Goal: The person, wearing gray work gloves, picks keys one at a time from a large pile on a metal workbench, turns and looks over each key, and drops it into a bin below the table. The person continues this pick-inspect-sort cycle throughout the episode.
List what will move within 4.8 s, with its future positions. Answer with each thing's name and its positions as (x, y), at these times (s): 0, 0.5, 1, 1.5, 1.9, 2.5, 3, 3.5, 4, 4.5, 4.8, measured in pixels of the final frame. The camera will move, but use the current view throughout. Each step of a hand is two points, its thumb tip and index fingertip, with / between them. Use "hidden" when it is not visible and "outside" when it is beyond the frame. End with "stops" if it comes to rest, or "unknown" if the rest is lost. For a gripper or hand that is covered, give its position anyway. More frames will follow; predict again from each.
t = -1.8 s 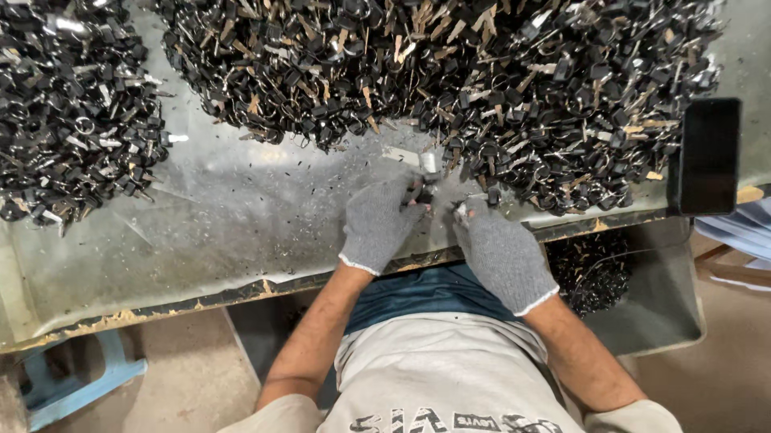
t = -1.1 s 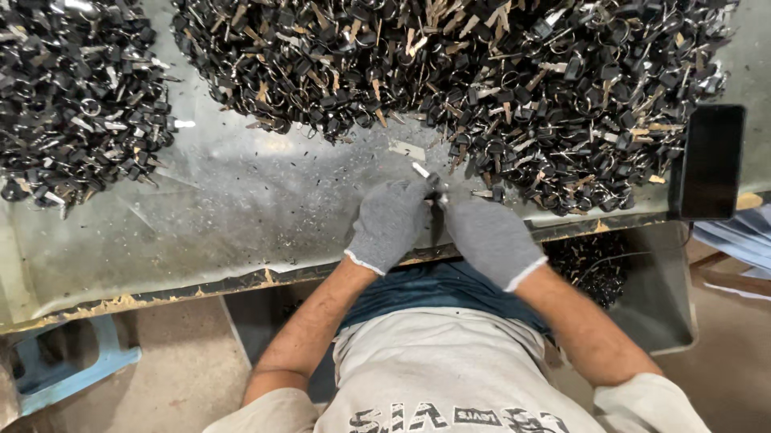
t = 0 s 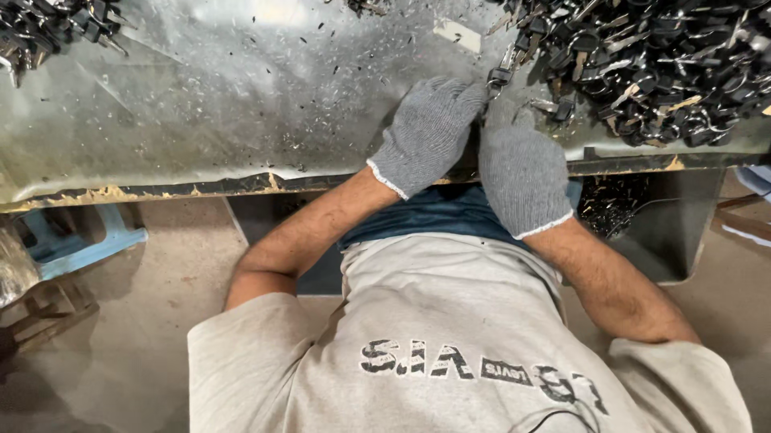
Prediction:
small metal trimming blade: (492, 101) (505, 122) (501, 113) (489, 131) (498, 116) (497, 126) (497, 127) (487, 114) (494, 115) (494, 115) (508, 98)
black-headed keys on a ring: (500, 76) (493, 103) (488, 99) (495, 106) (496, 105) hidden hidden hidden hidden hidden hidden
black-headed keys on a ring: hidden hidden hidden hidden hidden hidden (488, 88) (483, 89) (486, 93) (493, 70) (495, 65)
left hand: (466, 119)/(482, 88) (462, 118)/(467, 96) (473, 129)/(470, 118) (471, 143)/(465, 137) (473, 135)/(467, 127) (522, 57)/(520, 38) (469, 108)/(475, 87) (465, 114)/(475, 98) (467, 117)/(473, 96) (473, 111)/(497, 91) (487, 121)/(482, 84)
right hand: (499, 132)/(516, 95) (499, 139)/(515, 124) (487, 133)/(500, 118) (493, 144)/(504, 131) (509, 129)/(518, 114) (496, 146)/(515, 123) (497, 146)/(511, 130) (503, 136)/(512, 114) (500, 132)/(517, 118) (494, 130)/(507, 113) (492, 114)/(514, 92)

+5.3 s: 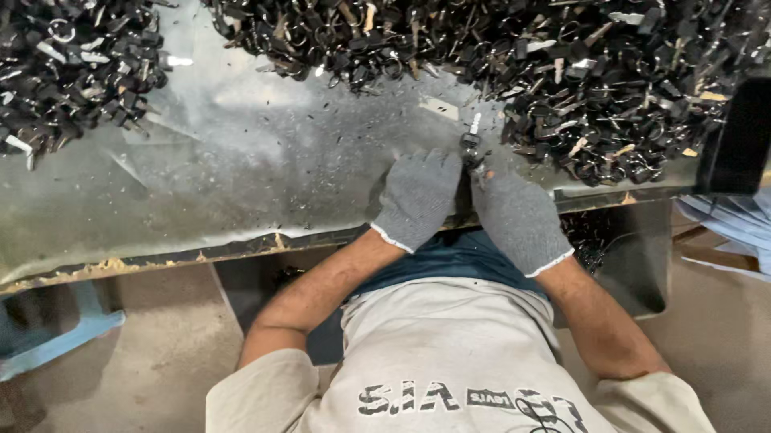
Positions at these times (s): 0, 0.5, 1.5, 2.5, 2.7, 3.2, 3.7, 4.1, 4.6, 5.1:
small metal trimming blade: (479, 171) (473, 182) (466, 196) (468, 171) (469, 170) (467, 181) (466, 168) (470, 170) (464, 179) (470, 181)
black-headed keys on a ring: (471, 146) (468, 167) (481, 146) (466, 151) (466, 152) (462, 150) (453, 151) hidden hidden hidden
black-headed keys on a ring: hidden hidden hidden hidden hidden hidden hidden hidden (463, 111) (453, 145)
left hand: (450, 176)/(449, 167) (455, 190)/(452, 182) (450, 158)/(471, 132) (447, 173)/(449, 155) (447, 174)/(447, 159) (446, 169)/(439, 130) (443, 174)/(434, 157) (474, 106)/(467, 85) (456, 131)/(455, 100) (447, 167)/(439, 148)
right hand: (481, 185)/(494, 184) (467, 200)/(478, 188) (467, 211)/(481, 196) (472, 182)/(488, 139) (465, 188)/(488, 136) (481, 189)/(490, 168) (476, 184)/(480, 153) (468, 187)/(483, 155) (464, 199)/(475, 184) (478, 198)/(494, 178)

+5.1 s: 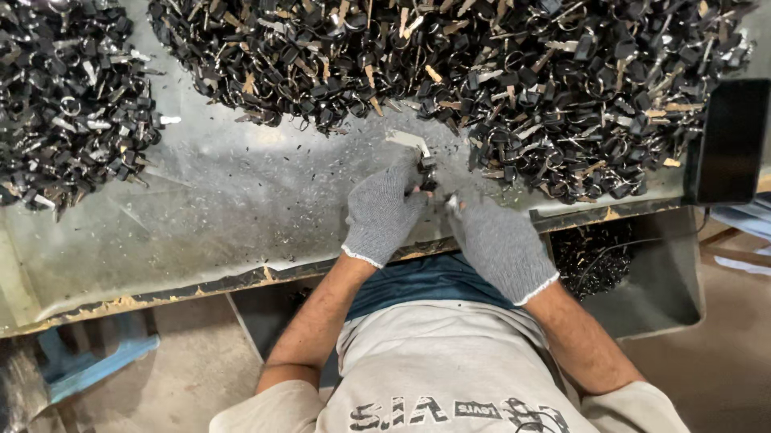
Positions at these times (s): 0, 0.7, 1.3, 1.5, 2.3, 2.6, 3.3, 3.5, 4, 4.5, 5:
small metal trimming blade: (452, 203) (452, 206) (451, 208) (448, 204) (438, 188) (440, 182) (437, 190) stops
black-headed keys on a ring: (428, 172) (437, 171) (444, 178) (440, 167) (434, 169) (431, 166) (439, 164) (438, 168) (437, 179) (435, 180) (434, 171)
left hand: (424, 193)/(414, 176) (420, 198)/(426, 186) (420, 207)/(433, 179) (430, 176)/(446, 155) (419, 192)/(422, 174) (419, 192)/(418, 181) (417, 194)/(427, 175) (419, 195)/(418, 184) (413, 197)/(422, 179) (422, 198)/(419, 182) (418, 196)/(420, 176)
right hand: (460, 220)/(476, 199) (460, 200)/(467, 174) (452, 221)/(460, 197) (443, 211)/(454, 207) (451, 204)/(459, 166) (443, 196)/(450, 179) (437, 199)/(439, 182) (451, 201)/(463, 174) (448, 210)/(454, 201) (453, 199)/(465, 185) (449, 206)/(460, 170)

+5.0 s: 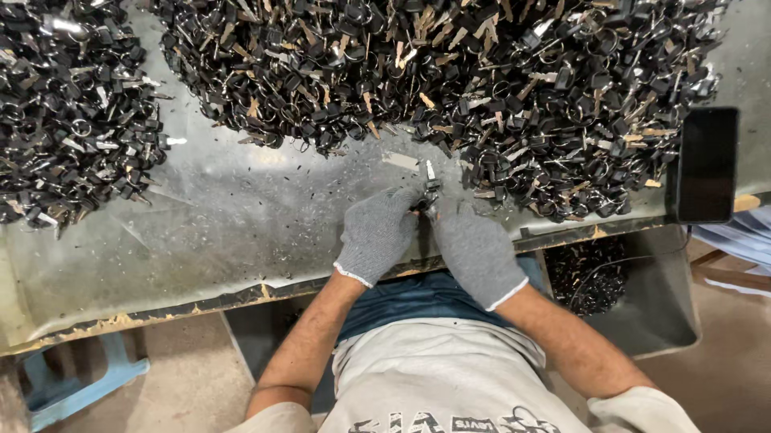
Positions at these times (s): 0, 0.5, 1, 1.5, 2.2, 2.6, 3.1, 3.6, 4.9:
black-headed keys on a ring: (429, 191) (434, 197) (432, 197) (425, 208) (393, 227) hidden hidden hidden hidden
black-headed keys on a ring: hidden hidden hidden hidden hidden hidden (431, 193) (421, 208) (418, 192)
left hand: (414, 215)/(416, 196) (416, 217)/(418, 206) (413, 219)/(410, 209) (410, 223)/(407, 217) (370, 238)/(370, 234) (422, 144)/(411, 132) (421, 209)/(413, 191) (411, 214)/(411, 198) (410, 221)/(408, 200)
right hand: (444, 225)/(454, 190) (442, 226)/(455, 221) (446, 228)/(452, 212) (433, 240)/(445, 210) (441, 229)/(446, 212) (437, 231)/(451, 206) (447, 222)/(459, 216) (439, 226)/(449, 203) (445, 226)/(453, 213)

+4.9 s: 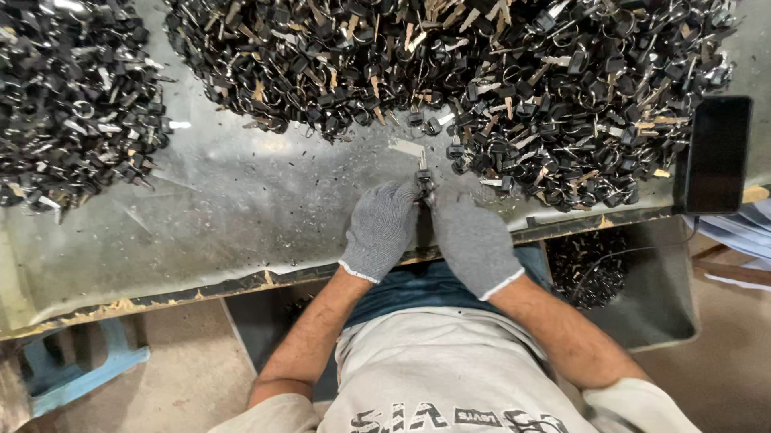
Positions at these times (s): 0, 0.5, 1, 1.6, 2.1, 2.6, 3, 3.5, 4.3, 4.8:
small metal trimming blade: (430, 198) (427, 207) (430, 212) (429, 209) (425, 236) (438, 201) (433, 201) (429, 200) (425, 210) (444, 205)
black-headed keys on a ring: (424, 180) (423, 180) (422, 192) (434, 191) (432, 190) (431, 189) (423, 186) (426, 186) (424, 189) (431, 196)
left hand: (415, 210)/(414, 188) (410, 211)/(418, 189) (411, 214)/(408, 210) (417, 221)/(412, 212) (445, 192)/(466, 173) (418, 203)/(409, 178) (415, 207)/(412, 187) (413, 207)/(414, 192) (409, 208)/(413, 183) (413, 216)/(408, 202)
right hand: (450, 215)/(459, 202) (436, 220)/(446, 201) (441, 221)/(452, 205) (444, 224)/(450, 217) (430, 249)/(443, 244) (441, 215)/(455, 199) (435, 215)/(444, 197) (439, 213)/(446, 199) (443, 218)/(447, 205) (454, 223)/(464, 202)

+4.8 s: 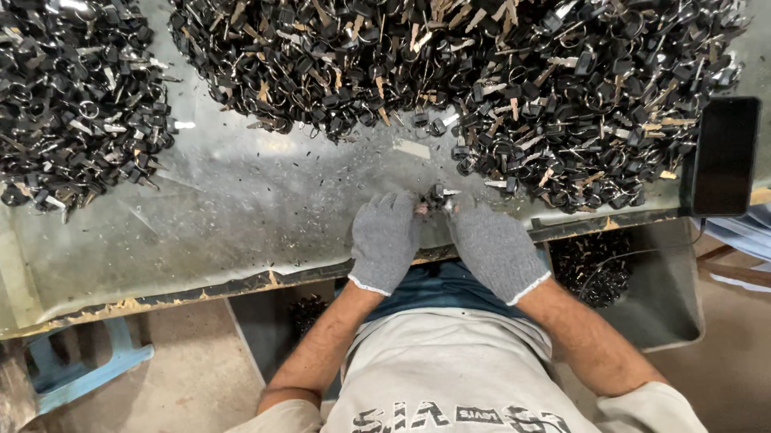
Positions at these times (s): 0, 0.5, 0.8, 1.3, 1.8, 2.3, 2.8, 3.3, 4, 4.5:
small metal trimming blade: (448, 206) (441, 209) (447, 211) (447, 209) (442, 206) (426, 197) (438, 203) (438, 194) (444, 203) (436, 197)
black-headed keys on a ring: (435, 197) (434, 198) (411, 215) hidden hidden hidden hidden hidden hidden hidden
black-headed keys on a ring: (429, 123) (429, 123) (429, 123) (423, 154) (418, 181) (422, 184) (430, 186) (433, 183) (438, 183) (426, 178)
left hand: (417, 216)/(412, 203) (417, 224)/(417, 213) (392, 231)/(396, 221) (433, 158)/(433, 150) (415, 204)/(405, 171) (412, 209)/(411, 197) (419, 185)/(420, 170) (416, 201)/(414, 183) (416, 196)/(419, 180) (417, 200)/(419, 179)
right hand: (458, 224)/(468, 203) (445, 215)/(457, 197) (447, 222)/(455, 198) (446, 224)/(461, 215) (446, 224)/(452, 216) (437, 211)/(443, 201) (442, 222)/(455, 213) (438, 211)/(450, 198) (449, 217)/(462, 202) (450, 202)/(452, 168)

